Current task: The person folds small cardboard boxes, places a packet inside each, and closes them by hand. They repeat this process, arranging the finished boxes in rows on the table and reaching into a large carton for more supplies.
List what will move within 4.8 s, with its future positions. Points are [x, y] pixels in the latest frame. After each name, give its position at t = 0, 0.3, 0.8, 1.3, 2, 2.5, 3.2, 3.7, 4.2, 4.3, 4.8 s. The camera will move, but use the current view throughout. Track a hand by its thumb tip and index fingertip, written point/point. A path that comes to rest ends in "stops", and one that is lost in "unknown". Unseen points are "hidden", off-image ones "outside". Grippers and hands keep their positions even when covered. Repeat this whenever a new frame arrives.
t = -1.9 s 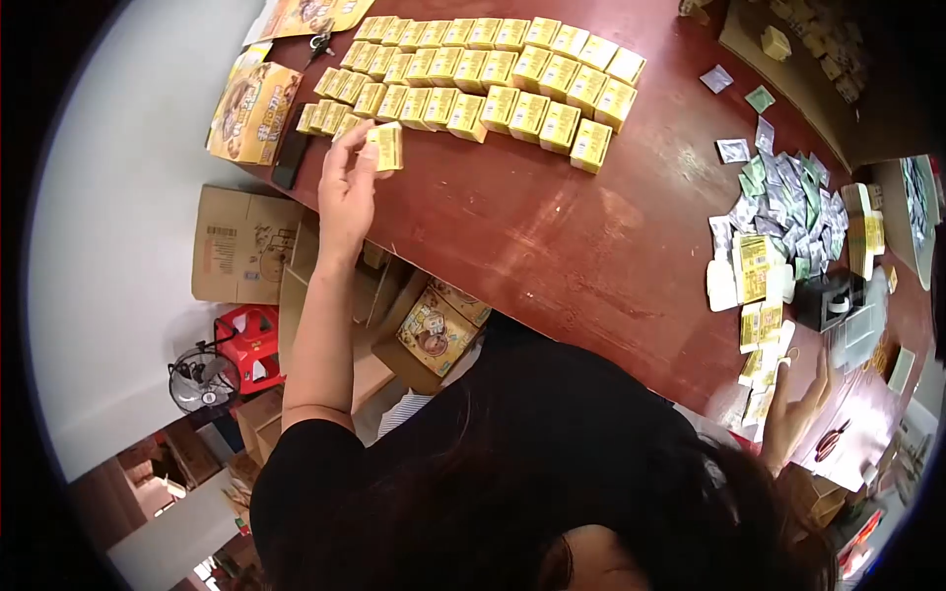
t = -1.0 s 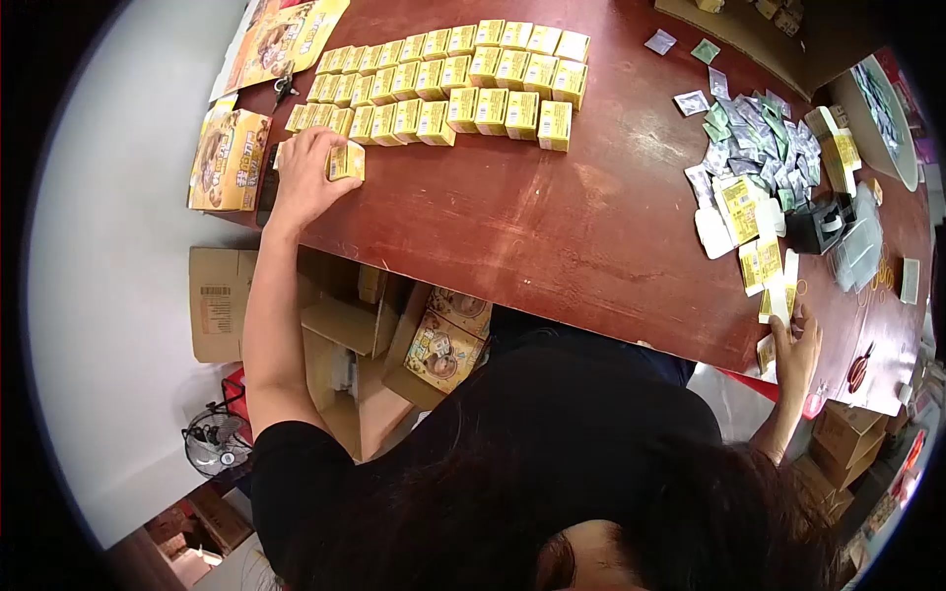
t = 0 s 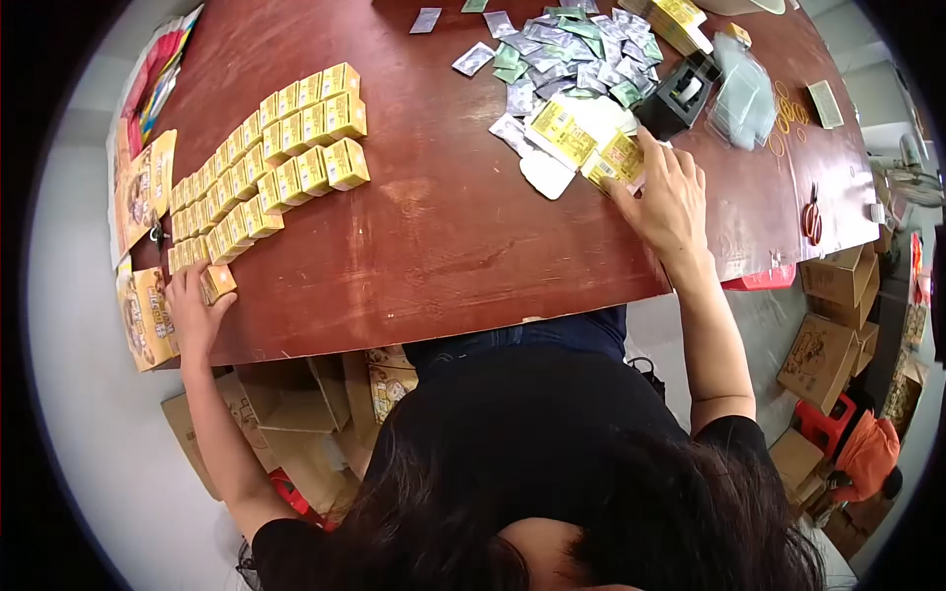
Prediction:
small yellow folding box: [618, 160] [609, 165] [538, 160] [490, 173] [494, 206] [494, 192] [476, 172] [420, 153] [430, 148] [414, 153] [429, 188]
small silver-purple packet: [510, 133] [510, 133] [510, 133] [510, 133] [510, 133] [510, 133] [510, 133] [499, 126] [486, 106] [505, 76] [540, 122]
left hand: [223, 300]/[200, 267] [237, 247]/[212, 230] [556, 243]/[510, 149] [493, 225]/[447, 132] [493, 214]/[483, 170] [494, 205]/[466, 153] [479, 185]/[462, 142] [414, 170]/[404, 126] [452, 178]/[420, 139] [437, 181]/[398, 142] [441, 215]/[401, 173]
right hand: [606, 180]/[643, 127] [593, 189]/[630, 131] [544, 195]/[588, 133] [484, 213]/[528, 117] [504, 214]/[504, 177] [498, 178]/[497, 150] [496, 182]/[494, 165] [514, 99]/[516, 101] [510, 87]/[522, 83] [528, 80]/[540, 78] [553, 111]/[542, 81]

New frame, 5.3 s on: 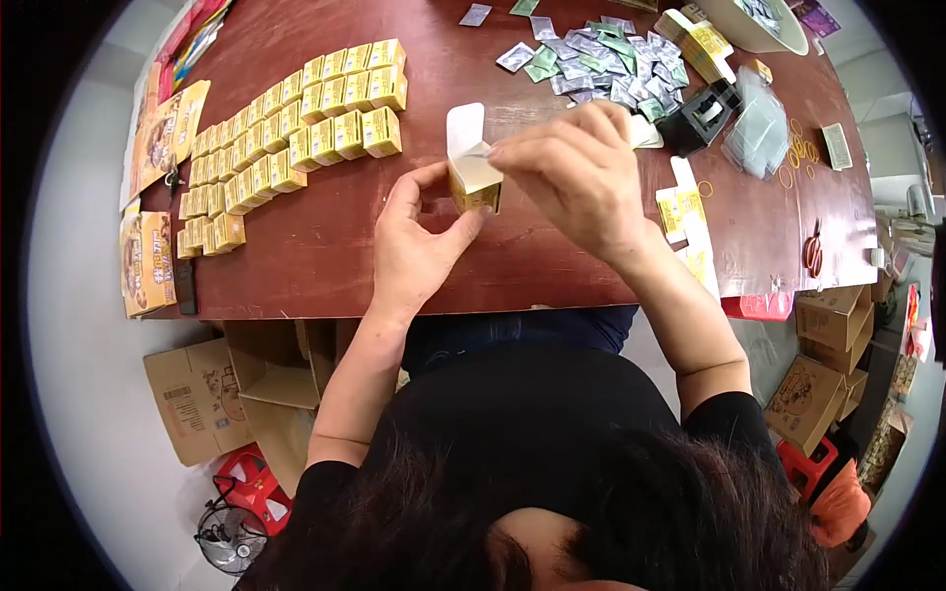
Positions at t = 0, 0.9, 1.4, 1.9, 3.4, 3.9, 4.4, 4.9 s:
small yellow folding box: [475, 180] [541, 203] [550, 209] [555, 198] [246, 221] stops
small yellow folding box: [597, 131] [597, 131] [597, 131] hidden [598, 261] [535, 215] [546, 189] [537, 201]
small silver-purple packet: [477, 152] [566, 172] hidden hidden hidden hidden hidden hidden
left hand: [482, 212]/[451, 171] [557, 220]/[550, 169] [567, 204]/[554, 152] [575, 192]/[547, 132] [514, 259]/[520, 180] [496, 194]/[579, 178] [557, 210]/[517, 106] [547, 190]/[542, 149]
right hand: [509, 161]/[503, 157] [581, 192]/[580, 142] [574, 200]/[574, 165] [579, 151]/[576, 130] [620, 182]/[616, 182] [568, 113]/[560, 122] [554, 227]/[562, 124] [559, 202]/[563, 155]

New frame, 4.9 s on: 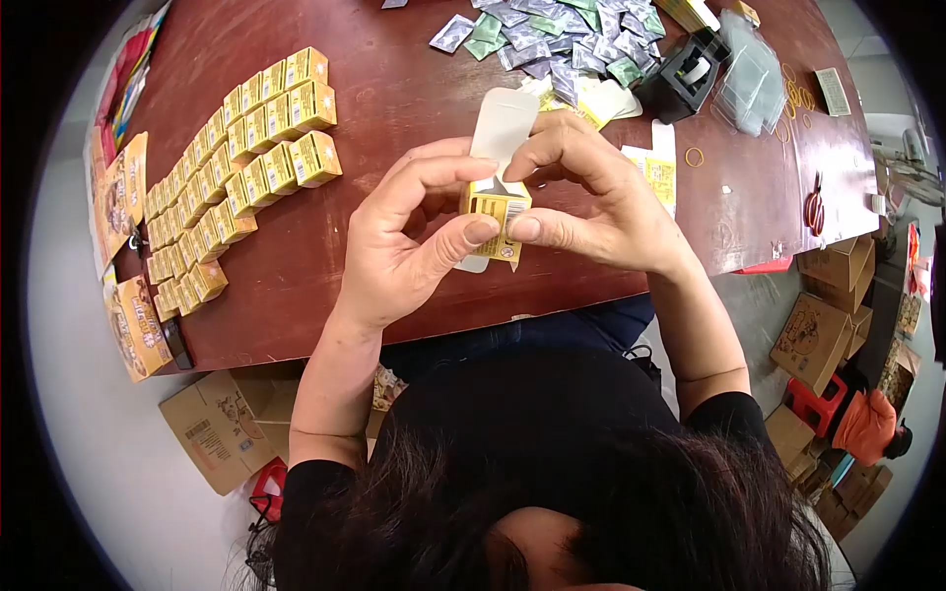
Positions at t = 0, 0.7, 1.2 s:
left hand: [494, 230]/[483, 169] [488, 209]/[448, 151] [504, 213]/[495, 172]
right hand: [513, 235]/[513, 171] [512, 173]/[509, 143] [526, 205]/[524, 172]

